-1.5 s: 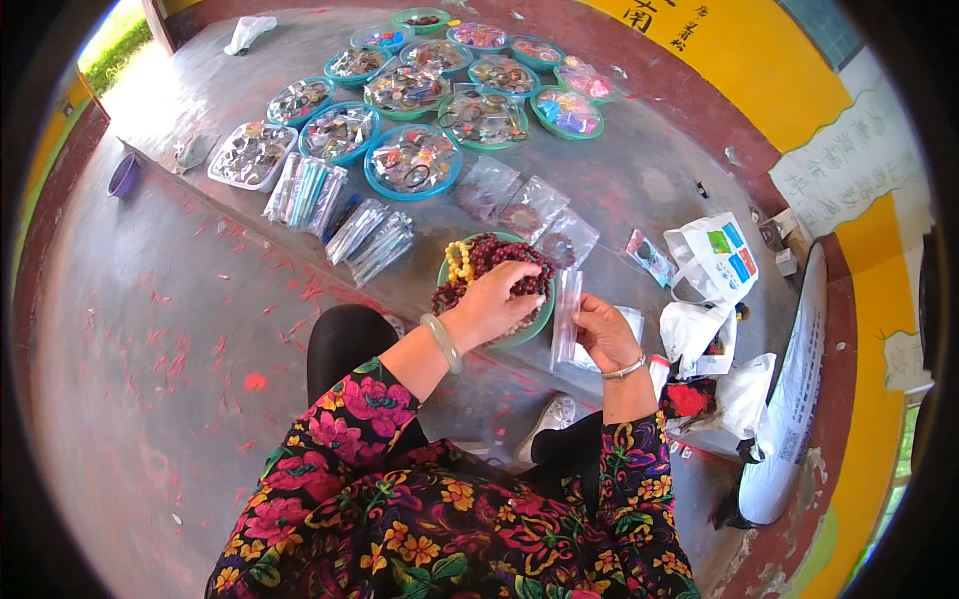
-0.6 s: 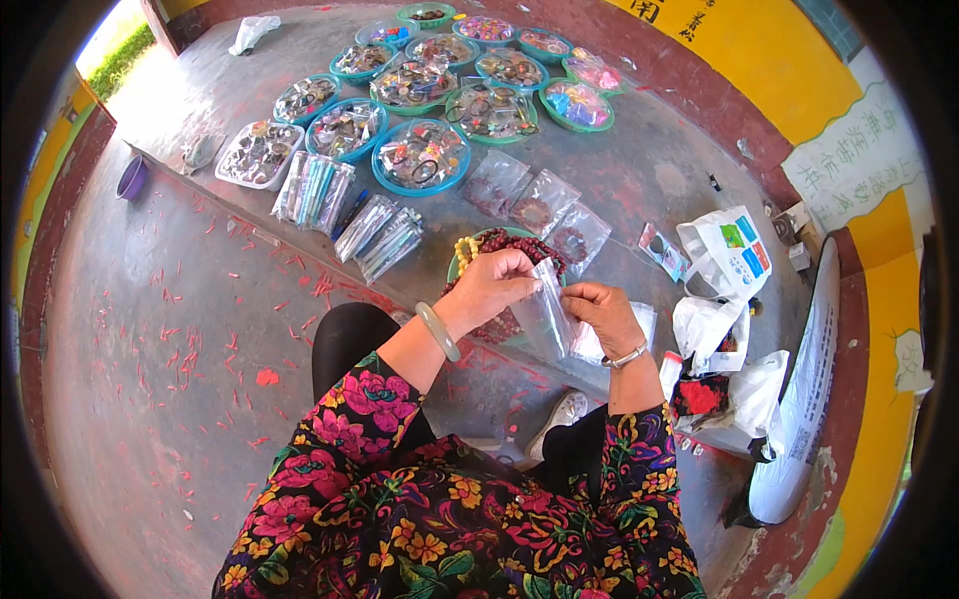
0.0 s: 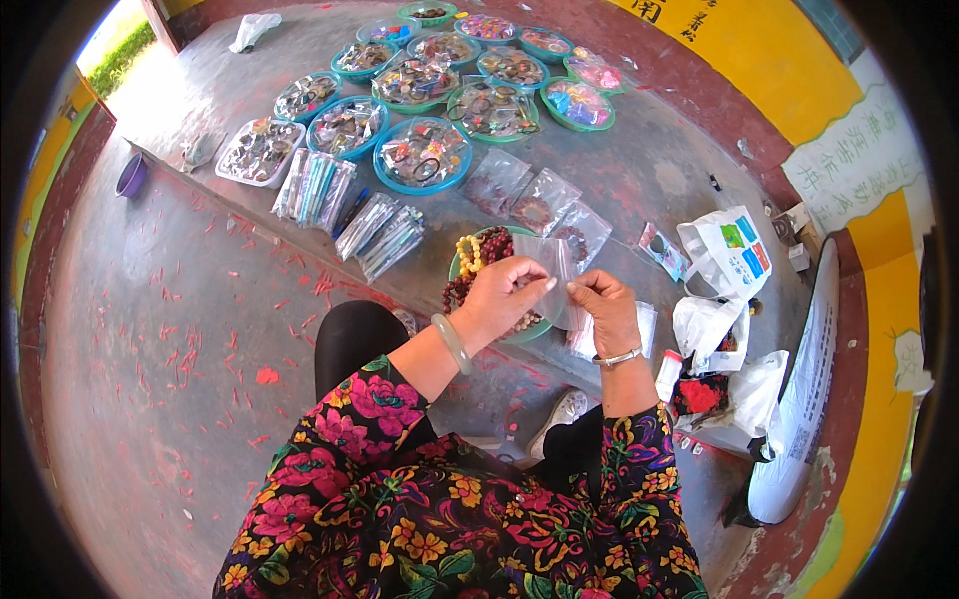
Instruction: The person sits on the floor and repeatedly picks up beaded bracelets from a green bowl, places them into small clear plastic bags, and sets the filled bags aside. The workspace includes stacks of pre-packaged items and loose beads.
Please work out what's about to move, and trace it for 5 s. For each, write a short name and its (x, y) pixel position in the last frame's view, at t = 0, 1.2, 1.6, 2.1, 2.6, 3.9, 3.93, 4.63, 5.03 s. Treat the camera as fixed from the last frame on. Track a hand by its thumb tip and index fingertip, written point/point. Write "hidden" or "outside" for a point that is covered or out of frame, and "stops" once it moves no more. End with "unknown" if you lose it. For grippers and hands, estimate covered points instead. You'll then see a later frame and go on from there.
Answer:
small clear plastic zip bag: (545, 279) (552, 285) (541, 288) (538, 282) (474, 228) (522, 291) (520, 296) (523, 294) (530, 282)
dark red beaded bracelet: hidden hidden hidden hidden hidden (548, 274) (543, 272) (543, 276) (525, 299)
left hand: (546, 282)/(543, 277) (537, 282)/(543, 282) (534, 275)/(539, 276) (514, 258)/(523, 248) (436, 212)/(433, 216) (485, 261)/(477, 269) (489, 261)/(480, 270) (509, 271)/(501, 278) (502, 247)/(515, 253)
right hand: (571, 287)/(574, 289) (579, 271)/(580, 279) (553, 279)/(565, 283) (560, 261)/(567, 266) (491, 331)/(497, 315) (556, 286)/(560, 269) (555, 284)/(559, 268) (549, 285)/(546, 265) (530, 324)/(526, 280)

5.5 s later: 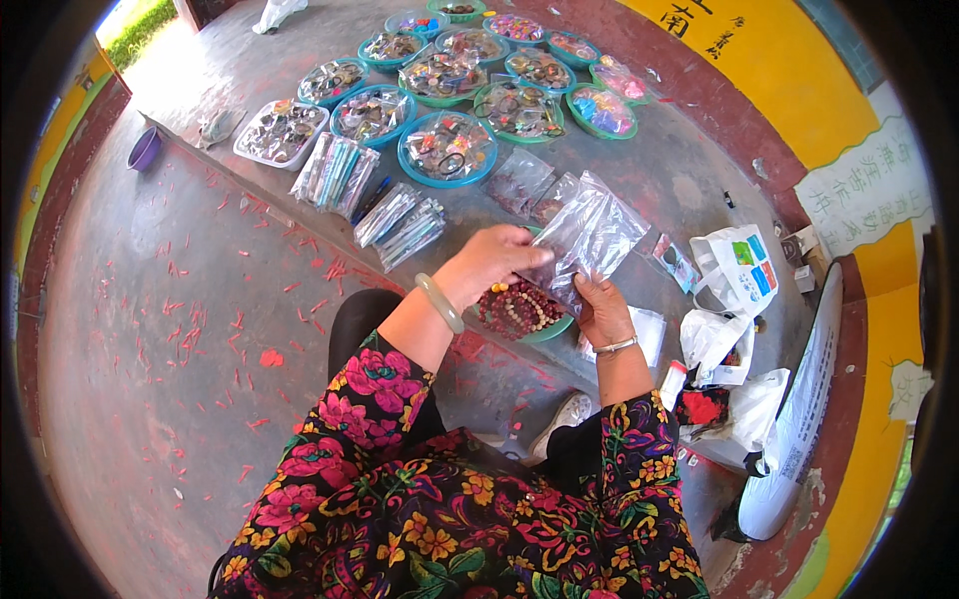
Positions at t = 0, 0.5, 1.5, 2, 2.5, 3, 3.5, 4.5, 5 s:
small clear plastic zip bag: (587, 240) (612, 252) (600, 237) stops
dark red beaded bracelet: (566, 279) (599, 273) (591, 249) stops
small clear plastic zip bag: hidden hidden hidden hidden hidden (641, 299) (565, 301) (568, 292) (569, 281)
left hand: (545, 249)/(541, 244) (547, 272)/(544, 272) (553, 293)/(544, 287) (544, 285)/(536, 282) (539, 290)/(531, 287) (542, 287)/(533, 284) (557, 295)/(569, 270) (555, 275)/(548, 262) (574, 298)/(571, 302)
right hand: (579, 275)/(572, 265) (624, 279)/(620, 269) (628, 288)/(624, 293) (618, 342)/(627, 348) (612, 346)/(613, 353) (636, 317)/(630, 321) (586, 328)/(587, 329) (596, 307)/(603, 307) (593, 307)/(604, 306)

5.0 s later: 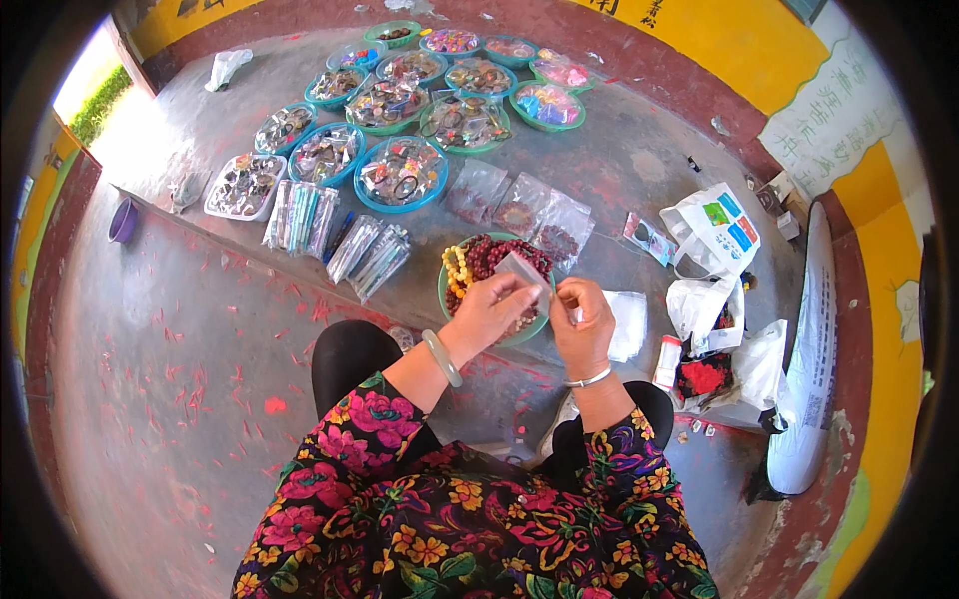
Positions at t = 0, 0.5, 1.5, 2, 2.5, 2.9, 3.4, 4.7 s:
small clear plastic zip bag: (524, 279) (512, 272) (536, 277) (537, 295) (509, 269) (455, 232) (464, 235) (493, 287)
left hand: (532, 293)/(532, 298) (525, 295)/(532, 296) (502, 285)/(500, 256) (498, 289)/(510, 283) (484, 252)/(478, 247) (435, 217)/(431, 222) (450, 225)/(444, 229) (506, 259)/(504, 264)
right hand: (554, 298)/(564, 296) (536, 305)/(545, 294) (536, 302)/(536, 299) (557, 301)/(562, 294) (544, 278)/(550, 263) (524, 290)/(529, 277) (522, 265)/(530, 257) (531, 275)/(527, 261)

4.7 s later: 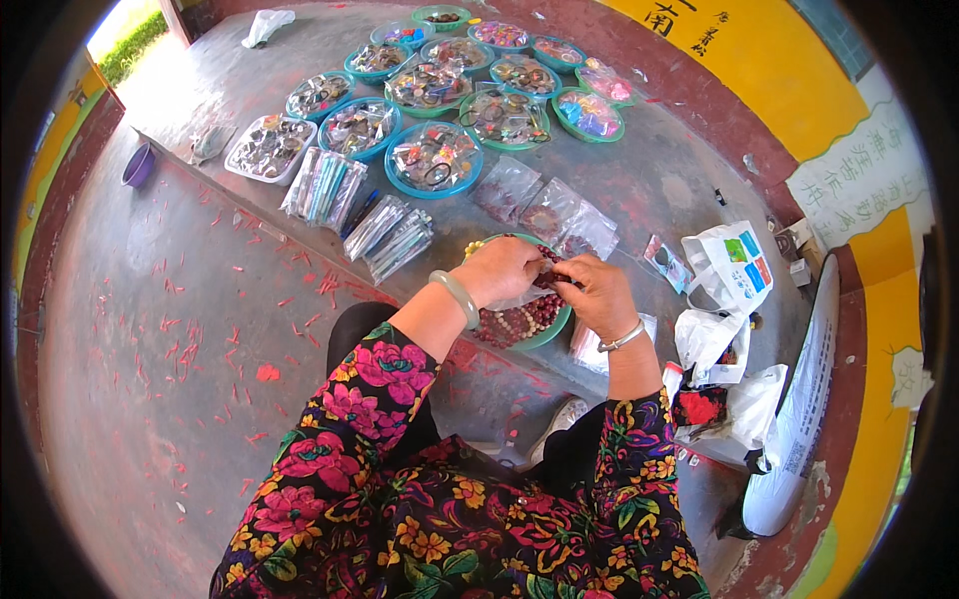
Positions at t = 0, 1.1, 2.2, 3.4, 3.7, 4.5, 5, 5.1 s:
small clear plastic zip bag: (527, 294) (539, 267) (663, 270) (511, 191) stops
dark red beaded bracelet: (551, 274) (539, 281) (661, 291) (503, 201) stops
left hand: (536, 265)/(533, 268) (524, 228)/(537, 240) (526, 229)/(532, 235) (451, 184)/(462, 185) (462, 186)/(473, 188) (488, 196)/(495, 198) (486, 205)/(495, 207) (488, 204)/(497, 207)
right hand: (561, 285)/(558, 271) (570, 297)/(563, 256) (660, 278)/(658, 287) (610, 244)/(604, 246) (641, 330)/(641, 335) (619, 343)/(620, 347) (600, 347)/(605, 348) (602, 346)/(606, 348)

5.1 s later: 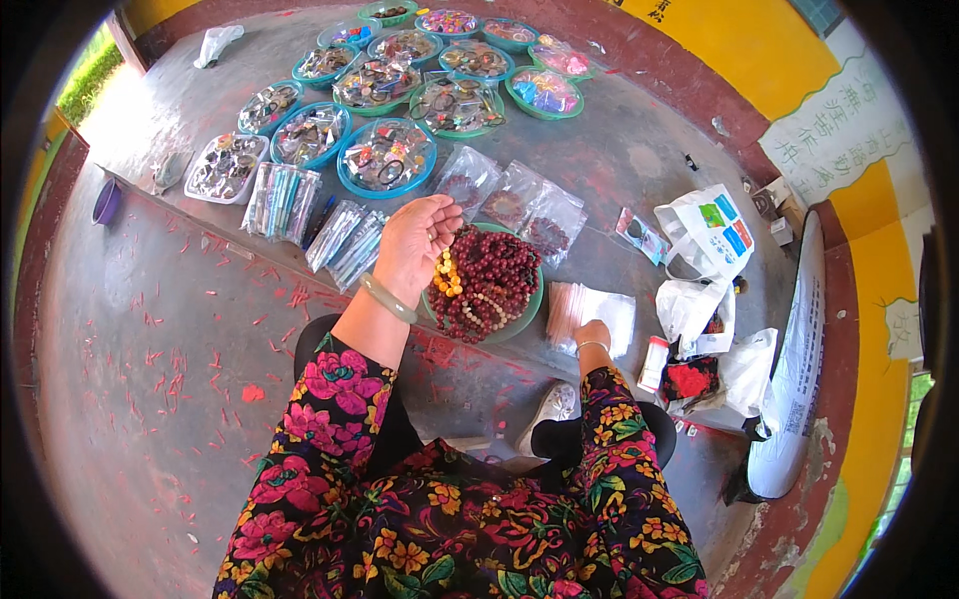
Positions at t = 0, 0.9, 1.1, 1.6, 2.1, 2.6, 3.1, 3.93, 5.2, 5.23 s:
small clear plastic zip bag: hidden (545, 290) (532, 297) (518, 298) (522, 264) (520, 234) (530, 255) (523, 267) (469, 223) (471, 222)
left hand: (436, 198)/(447, 200) (520, 256)/(524, 228) (512, 263)/(520, 252) (512, 252)/(518, 256) (508, 239)/(500, 227) (524, 257)/(527, 255) (523, 263)/(522, 263) (502, 246)/(512, 239) (442, 214)/(442, 211) (443, 214)/(444, 212)
right hand: (582, 327)/(587, 328) (566, 304)/(557, 303) (558, 302)/(548, 302) (554, 283)/(544, 279) (552, 275)/(552, 275) (538, 271)/(546, 269) (553, 256)/(549, 264) (548, 267)/(551, 253) (511, 255)/(519, 247) (517, 250)/(525, 243)

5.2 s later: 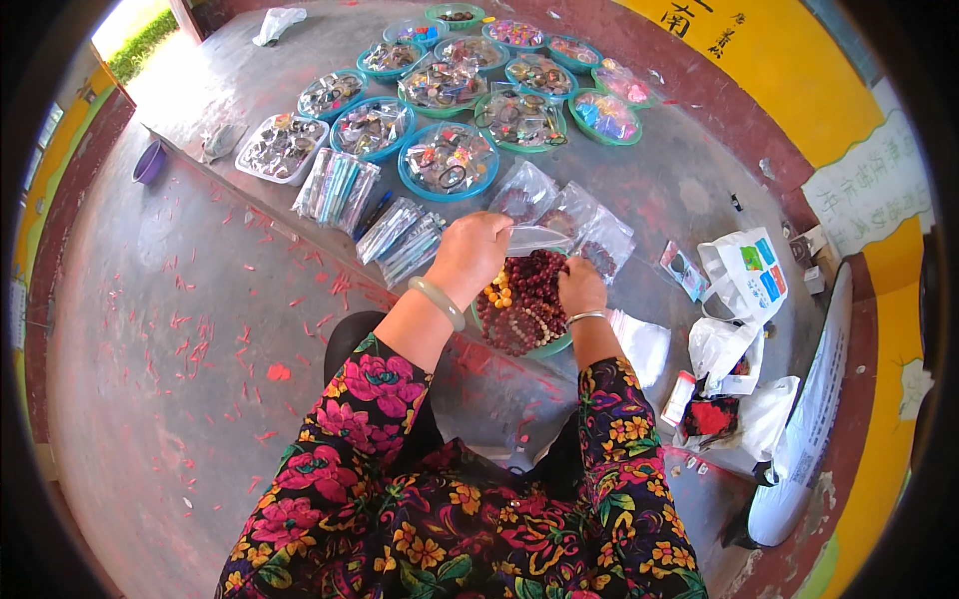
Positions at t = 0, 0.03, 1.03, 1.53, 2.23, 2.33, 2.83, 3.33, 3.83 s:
small clear plastic zip bag: (536, 241) (538, 240) (573, 298) (572, 301) (579, 274) (620, 247) (646, 258) (571, 213) (571, 213)
dark red beaded bracelet: (556, 271) (561, 269) (596, 290) (590, 289) (583, 318) (611, 291) (625, 273) (561, 226) (561, 226)
left hand: (507, 227)/(506, 224) (509, 228)/(508, 225) (558, 276)/(556, 275) (563, 280)/(561, 278) (531, 217)/(541, 220) (522, 210)/(533, 214) (504, 202)/(518, 205) unknown
right hand: (561, 274)/(569, 267) (568, 271)/(575, 264) (613, 297)/(616, 279) (600, 298)/(596, 277) (597, 306)/(591, 290) (628, 286)/(625, 277) (637, 269)/(637, 268) (613, 251)/(612, 253) (662, 332)/(661, 336)

